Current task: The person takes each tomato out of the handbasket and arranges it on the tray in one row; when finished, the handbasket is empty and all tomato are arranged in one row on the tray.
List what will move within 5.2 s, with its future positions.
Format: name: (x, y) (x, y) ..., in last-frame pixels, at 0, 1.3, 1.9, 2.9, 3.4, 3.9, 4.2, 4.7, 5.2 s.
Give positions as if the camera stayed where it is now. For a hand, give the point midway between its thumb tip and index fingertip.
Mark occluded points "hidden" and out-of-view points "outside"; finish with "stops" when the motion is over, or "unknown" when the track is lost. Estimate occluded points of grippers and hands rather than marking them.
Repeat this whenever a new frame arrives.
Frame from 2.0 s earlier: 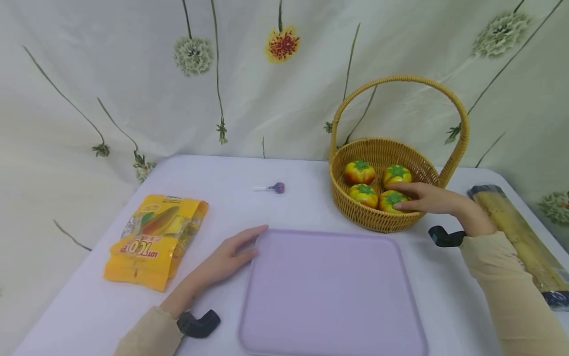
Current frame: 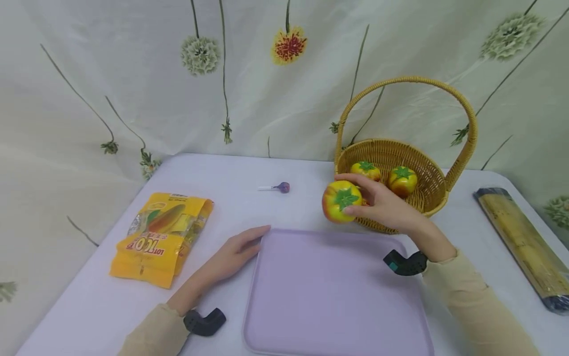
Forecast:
yellow-red tomato: (341, 201) (278, 245) stops
right hand: (327, 194) (264, 235) (266, 232) (279, 215) (332, 161) (369, 155) (365, 162) (353, 173) (344, 185)

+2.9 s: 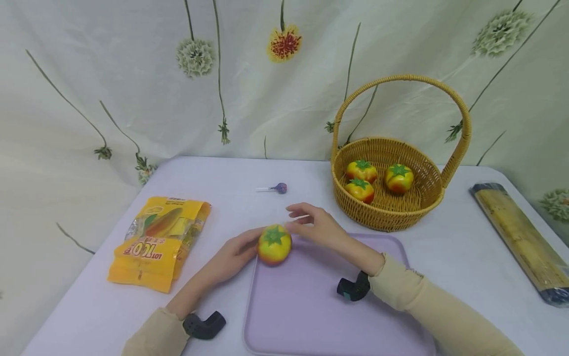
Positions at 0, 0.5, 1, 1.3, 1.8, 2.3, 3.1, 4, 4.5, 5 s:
yellow-red tomato: (359, 191) (359, 191) (359, 191) (359, 191) (359, 191) (359, 190) (359, 186) (353, 185) (320, 227) (311, 243)
right hand: (277, 216) (328, 160) (365, 153) (361, 161) (349, 172) (341, 184) (342, 182) (336, 183) (303, 228) (293, 242)

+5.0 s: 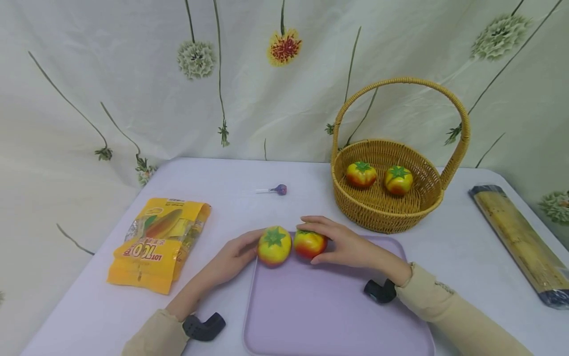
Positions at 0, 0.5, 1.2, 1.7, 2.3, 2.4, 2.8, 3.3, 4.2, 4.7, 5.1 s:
yellow-red tomato: (361, 175) (361, 175) (361, 175) (361, 175) (361, 175) (361, 175) (361, 175) (361, 175) (355, 179) (353, 181) (354, 163)
right hand: (293, 244) (291, 246) (293, 246) (301, 223) (352, 135) (358, 130) (359, 138) (353, 150) (344, 172) (340, 175) (343, 160)

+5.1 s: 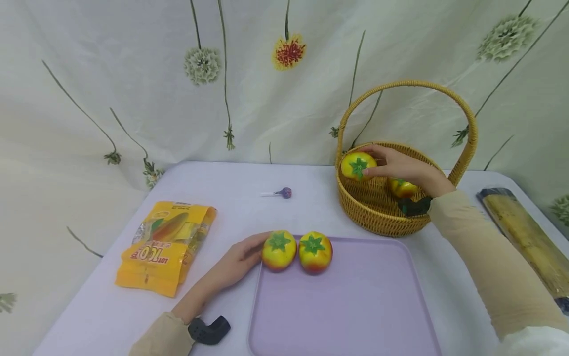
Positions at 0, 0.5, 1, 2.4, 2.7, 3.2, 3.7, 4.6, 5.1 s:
yellow-red tomato: (358, 166) (361, 192) (357, 249) (350, 252) stops
right hand: (347, 163) (351, 185) (345, 236) (341, 225) (357, 201) (388, 158) (395, 163) (381, 178) (378, 180)

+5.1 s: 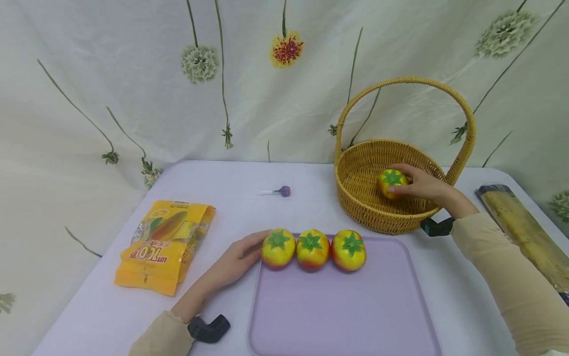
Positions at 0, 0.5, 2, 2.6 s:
yellow-red tomato: (393, 184) (395, 175) (389, 248) hidden
right hand: (376, 178) (381, 170) (374, 241) unknown

